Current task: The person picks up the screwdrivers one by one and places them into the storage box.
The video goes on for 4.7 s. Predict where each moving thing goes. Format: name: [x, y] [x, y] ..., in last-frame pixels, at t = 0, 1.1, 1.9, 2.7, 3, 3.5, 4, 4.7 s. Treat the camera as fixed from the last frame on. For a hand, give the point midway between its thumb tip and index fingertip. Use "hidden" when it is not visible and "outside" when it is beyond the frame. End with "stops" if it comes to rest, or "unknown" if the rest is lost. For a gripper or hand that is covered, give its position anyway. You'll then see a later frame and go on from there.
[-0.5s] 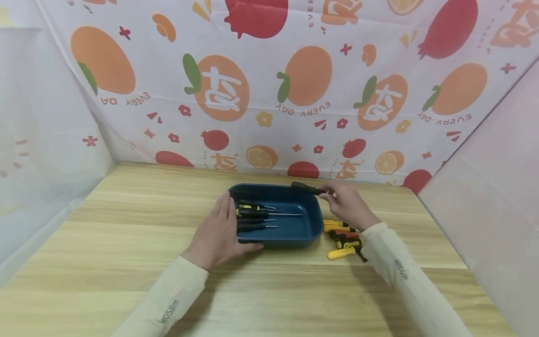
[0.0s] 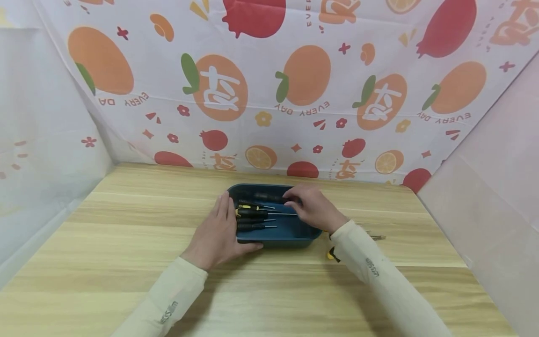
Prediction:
black-handled screwdriver: [274, 198] [257, 229] [258, 233] stops
right hand: [270, 204] [250, 232] [250, 236] [270, 217] [289, 202] [317, 205] [329, 225] [332, 225]

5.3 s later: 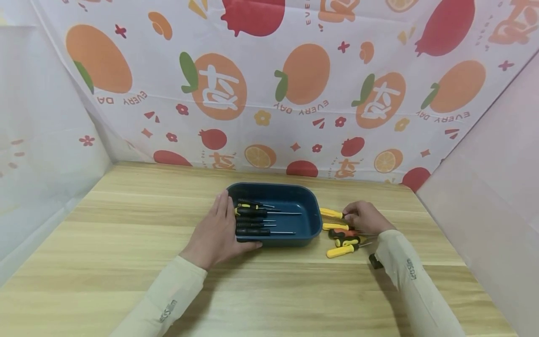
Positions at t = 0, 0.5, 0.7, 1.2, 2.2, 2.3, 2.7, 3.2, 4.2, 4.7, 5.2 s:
yellow-handled screwdriver: [338, 215] [333, 197] [325, 192] [295, 187] [262, 197] [262, 197] [258, 202] stops
right hand: [331, 218] [325, 202] [318, 197] [289, 192] [259, 200] [257, 201] [254, 206] [256, 209] [258, 207] [289, 192] [318, 209]

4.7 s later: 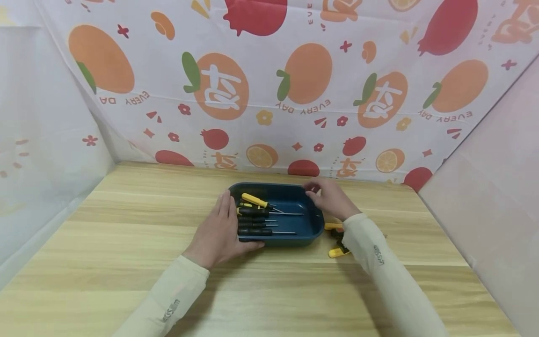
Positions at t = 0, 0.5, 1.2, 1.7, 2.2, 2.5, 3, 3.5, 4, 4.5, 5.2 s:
yellow-handled screwdriver: [339, 226] [339, 226] [344, 229] [343, 224] [340, 213] [334, 197] [308, 192] [276, 203] [262, 216] stops
right hand: [291, 191] [320, 209] [332, 228] [332, 227] [328, 218] [322, 204] [297, 195] [267, 206] [253, 217] [253, 219] [257, 218]

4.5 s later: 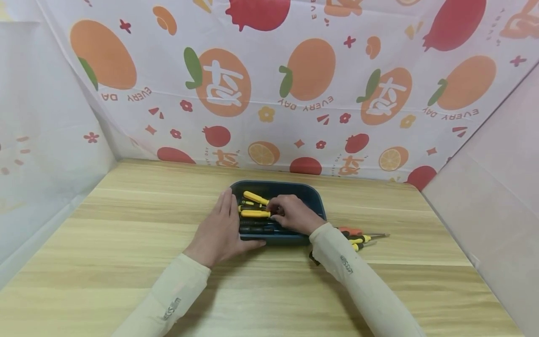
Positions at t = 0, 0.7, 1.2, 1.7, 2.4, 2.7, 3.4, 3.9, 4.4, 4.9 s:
orange and black screwdriver: [354, 231] [354, 231] [354, 231] [354, 231] [352, 230] [351, 229] [349, 197] [322, 188] [290, 189] [267, 203]
right hand: [254, 215] [259, 215] [292, 202] [332, 217] [341, 232] [341, 231] [337, 201] [311, 193] [279, 194] [259, 208]

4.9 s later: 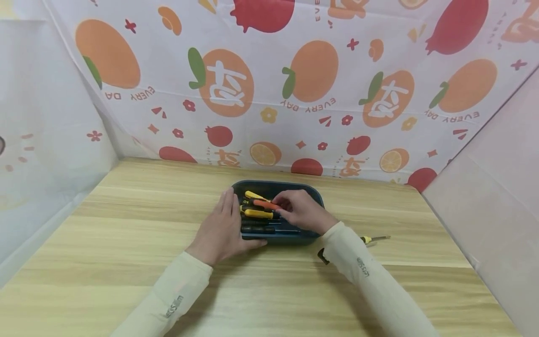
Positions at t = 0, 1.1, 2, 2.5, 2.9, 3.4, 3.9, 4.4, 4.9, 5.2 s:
orange and black screwdriver: [269, 205] [265, 220] [268, 223] stops
black and yellow screwdriver: [363, 240] [363, 240] [363, 240] [363, 240] [363, 240] [358, 239] [356, 234] [347, 209] [314, 204] [292, 208]
right hand: [260, 210] [255, 223] [286, 206] [332, 219] [354, 239] [350, 240] [349, 236] [337, 212] [306, 206] [286, 211]

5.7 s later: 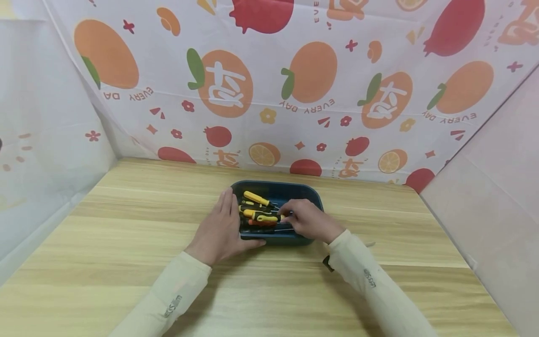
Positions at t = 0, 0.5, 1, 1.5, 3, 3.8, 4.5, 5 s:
black and yellow screwdriver: [271, 219] [268, 231] stops
yellow-handled screwdriver: [351, 253] [351, 253] [351, 253] [351, 253] [351, 253] [354, 249] [345, 231] [309, 190]
right hand: [265, 220] [259, 232] [258, 230] [261, 234] [331, 220] [340, 251] [329, 231] [293, 199]

